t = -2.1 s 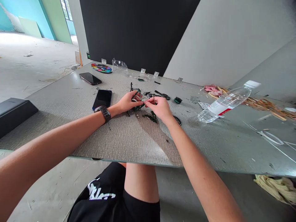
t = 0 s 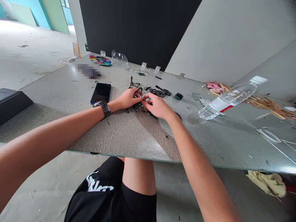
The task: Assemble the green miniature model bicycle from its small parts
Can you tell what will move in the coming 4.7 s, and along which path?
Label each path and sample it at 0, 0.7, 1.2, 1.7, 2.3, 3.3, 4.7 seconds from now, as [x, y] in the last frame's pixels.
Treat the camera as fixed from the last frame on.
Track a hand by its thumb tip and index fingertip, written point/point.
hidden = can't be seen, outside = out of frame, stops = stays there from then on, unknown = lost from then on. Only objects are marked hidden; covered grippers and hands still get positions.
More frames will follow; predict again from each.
right hand: [141, 102]/[142, 101] [142, 101]/[143, 100] [148, 95]/[147, 99] [145, 98]/[145, 99] [144, 98]/[145, 102] [145, 98]/[147, 101] [145, 114]/[146, 114]

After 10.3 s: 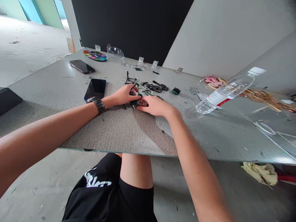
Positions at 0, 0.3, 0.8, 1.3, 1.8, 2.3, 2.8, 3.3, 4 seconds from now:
right hand: [138, 108]/[141, 107] [137, 108]/[141, 107] [138, 109]/[141, 108] [138, 109]/[141, 108] [138, 109]/[141, 107] [138, 110]/[140, 108] [137, 110]/[140, 109] [143, 98]/[150, 107] [141, 110]/[148, 108]

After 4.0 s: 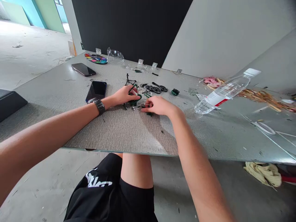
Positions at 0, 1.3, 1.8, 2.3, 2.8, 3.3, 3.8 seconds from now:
left hand: [140, 98]/[137, 94] [140, 91]/[137, 88] [140, 97]/[139, 88] stops
right hand: [141, 111]/[148, 109] [141, 92]/[142, 90] [141, 93]/[142, 89] [143, 91]/[141, 91] [152, 93]/[150, 95] [147, 105]/[145, 105] [145, 106]/[143, 106]

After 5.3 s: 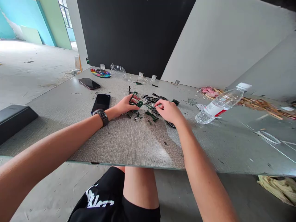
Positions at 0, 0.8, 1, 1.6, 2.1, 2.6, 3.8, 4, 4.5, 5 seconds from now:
right hand: [156, 108]/[155, 108] [150, 115]/[153, 115] [150, 112]/[151, 114] [146, 121]/[151, 122] [146, 103]/[148, 106] [143, 109]/[144, 104] [143, 104]/[145, 103] [142, 105]/[146, 102] [140, 106]/[141, 106] [141, 106]/[142, 104]

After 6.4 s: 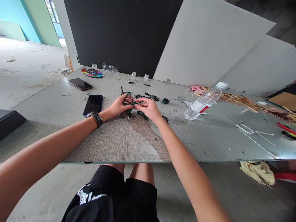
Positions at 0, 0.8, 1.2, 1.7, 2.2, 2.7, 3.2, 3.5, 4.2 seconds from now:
right hand: [134, 106]/[134, 102] [135, 105]/[135, 102] [133, 104]/[135, 101] [134, 104]/[136, 101] [132, 103]/[135, 101] [134, 103]/[135, 101] [140, 98]/[139, 100] [134, 105]/[134, 102] [135, 103]/[135, 102]

